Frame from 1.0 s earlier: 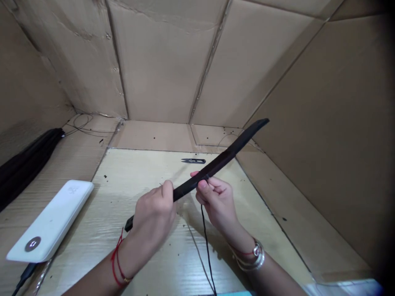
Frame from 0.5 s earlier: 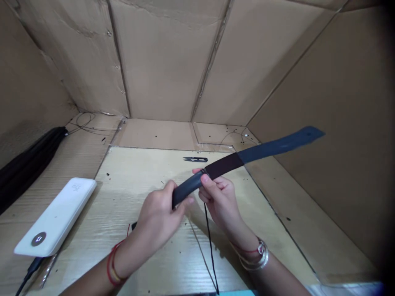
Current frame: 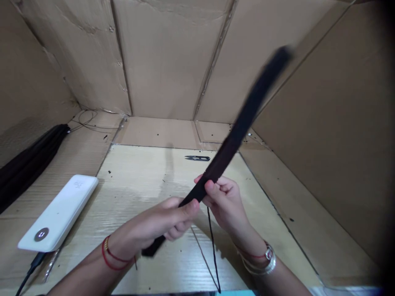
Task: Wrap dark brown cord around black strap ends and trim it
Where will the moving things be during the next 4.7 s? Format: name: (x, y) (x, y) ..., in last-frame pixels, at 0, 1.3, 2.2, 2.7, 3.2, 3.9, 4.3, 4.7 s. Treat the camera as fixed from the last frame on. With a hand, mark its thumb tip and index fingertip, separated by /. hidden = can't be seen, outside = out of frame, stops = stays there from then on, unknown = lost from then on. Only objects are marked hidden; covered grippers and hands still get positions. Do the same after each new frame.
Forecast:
black plastic strap: (216, 167) (211, 163) (220, 169) (226, 170) (214, 172) (214, 163) stops
left hand: (203, 200)/(192, 217) (203, 207)/(193, 208) (197, 200)/(185, 202) (191, 199)/(184, 199) (203, 214)/(189, 222) (191, 186)/(187, 202) (189, 196)/(180, 195) (197, 200)/(189, 204)
right hand: (203, 180)/(194, 180) (193, 182)/(191, 179) (200, 177)/(197, 177) (199, 178)/(196, 180) (191, 188)/(193, 189) (192, 183)/(193, 185) (192, 183)/(198, 195) (194, 181)/(195, 187)

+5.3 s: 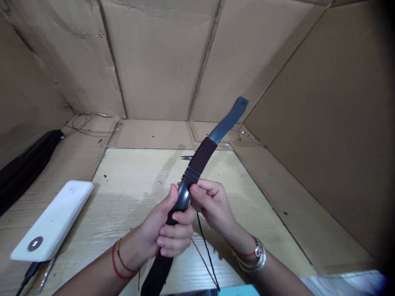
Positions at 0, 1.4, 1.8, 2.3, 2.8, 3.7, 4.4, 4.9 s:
black plastic strap: (197, 164) (205, 165) (201, 171) (200, 173) (204, 164) (215, 165) (212, 163) (219, 169)
dark brown cord: (201, 229) (204, 223) (201, 233) (205, 229) (203, 221) (203, 220) (202, 221) (199, 226)
left hand: (178, 184)/(175, 220) (187, 186)/(190, 213) (181, 186)/(179, 226) (185, 187)/(189, 213) (185, 197)/(180, 197) (184, 191)/(177, 204) (186, 193)/(179, 196) (188, 195)/(179, 198)
right hand: (189, 186)/(190, 200) (195, 182)/(191, 193) (193, 193)/(179, 184) (189, 191)/(181, 186) (198, 177)/(187, 172) (197, 175)/(191, 176) (195, 175)/(196, 185) (193, 179)/(183, 178)

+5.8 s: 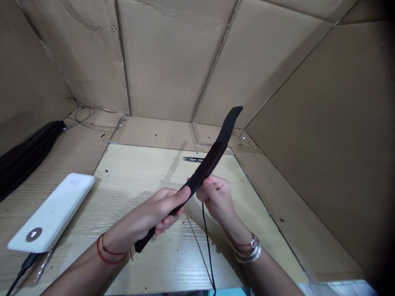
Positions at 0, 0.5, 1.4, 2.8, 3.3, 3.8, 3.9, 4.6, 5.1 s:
black plastic strap: (205, 169) (219, 167) (208, 172) (202, 165) (213, 165) (199, 160) (197, 158) (207, 168) (219, 168)
left hand: (191, 187)/(182, 216) (188, 185)/(183, 203) (189, 187)/(191, 209) (191, 195)/(188, 200) (193, 188)/(192, 204) (195, 203)/(191, 195) (192, 204)/(193, 195) (187, 191)/(181, 189) (190, 190)/(182, 189)
right hand: (207, 179)/(192, 186) (202, 178)/(193, 183) (202, 186)/(188, 181) (192, 180)/(183, 177) (194, 181)/(186, 179) (190, 182)/(188, 176) (188, 182)/(187, 175) (191, 183)/(185, 176) (193, 181)/(185, 182)

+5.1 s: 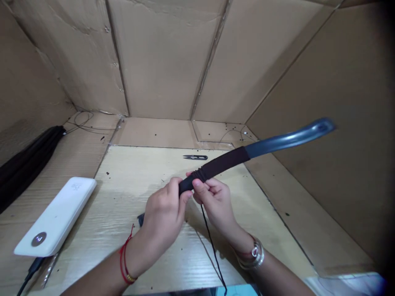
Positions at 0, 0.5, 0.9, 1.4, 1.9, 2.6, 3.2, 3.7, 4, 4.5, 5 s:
black plastic strap: (219, 164) (205, 156) (202, 159) (202, 166) (205, 164) (204, 159) (209, 168) (207, 167) (210, 163) (198, 159) (193, 166)
dark brown cord: (206, 224) (214, 231) (207, 225) (208, 229) (207, 223) (213, 241) (219, 254) (210, 226) (213, 240) (209, 226) (216, 247)
left hand: (191, 188)/(183, 188) (177, 178)/(175, 185) (180, 176)/(180, 194) (189, 184)/(192, 209) (190, 182)/(189, 203) (181, 178)/(187, 210) (180, 178)/(181, 224) (184, 180)/(192, 225) (188, 183)/(183, 219) (188, 180)/(192, 205) (182, 183)/(188, 203)
right hand: (193, 180)/(185, 180) (191, 178)/(188, 181) (187, 183)/(182, 183) (194, 185)/(179, 181) (193, 179)/(191, 190) (189, 189)/(190, 204) (193, 194)/(191, 207) (198, 188)/(186, 184) (195, 187)/(182, 185) (193, 182)/(185, 183) (189, 186)/(189, 201)

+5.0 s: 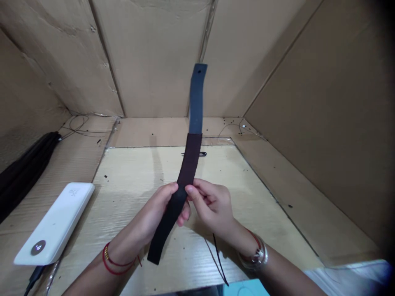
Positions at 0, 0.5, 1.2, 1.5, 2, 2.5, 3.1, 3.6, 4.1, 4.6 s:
black plastic strap: (189, 163) (189, 164) (196, 166) (204, 161) (210, 160) (197, 162) (207, 171) (211, 154) (203, 157) (203, 153)
dark brown cord: (216, 245) (212, 234) (203, 227) (208, 219) (204, 221) (207, 219) (210, 233) (207, 223) (205, 218) (204, 218)
left hand: (180, 182)/(187, 202) (185, 180)/(192, 201) (181, 177)/(189, 217) (194, 187)/(186, 200) (183, 176)/(184, 200) (186, 182)/(187, 206) (206, 206)/(194, 220) (194, 189)/(189, 198) (194, 193)/(188, 191) (188, 189)/(186, 194)
right hand: (187, 184)/(187, 199) (190, 182)/(189, 193) (188, 198)/(173, 189) (195, 176)/(186, 169) (193, 176)/(185, 178) (193, 175)/(192, 185) (197, 181)/(190, 186) (194, 177)/(184, 176) (193, 169)/(188, 174) (191, 171)/(192, 181)

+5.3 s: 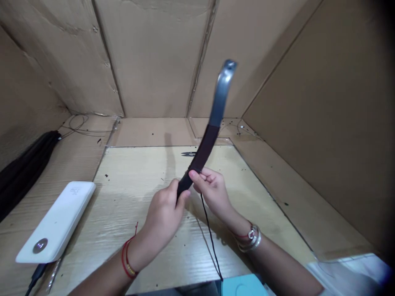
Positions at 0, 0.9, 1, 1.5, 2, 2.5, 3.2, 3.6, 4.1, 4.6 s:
black plastic strap: (202, 154) (206, 159) (207, 157) (200, 162) (189, 162) (191, 159) (188, 166) (197, 175) (215, 156) (210, 156)
dark brown cord: (206, 215) (205, 219) (205, 221) (208, 225) (208, 223) (210, 222) (211, 220) (210, 237) (209, 220) (207, 228)
left hand: (194, 190)/(185, 194) (182, 172)/(190, 202) (183, 174)/(193, 207) (194, 184)/(200, 201) (178, 176)/(187, 206) (180, 173)/(187, 212) (179, 172)/(184, 212) (186, 179)/(197, 224) (198, 190)/(190, 196) (205, 203)/(190, 215)
right hand: (192, 172)/(191, 179) (192, 178)/(186, 179) (193, 180)/(183, 177) (192, 179)/(184, 180) (185, 187)/(193, 194) (196, 184)/(195, 191) (194, 179)/(196, 189) (194, 191)/(182, 185) (196, 178)/(201, 197) (195, 183)/(185, 183)

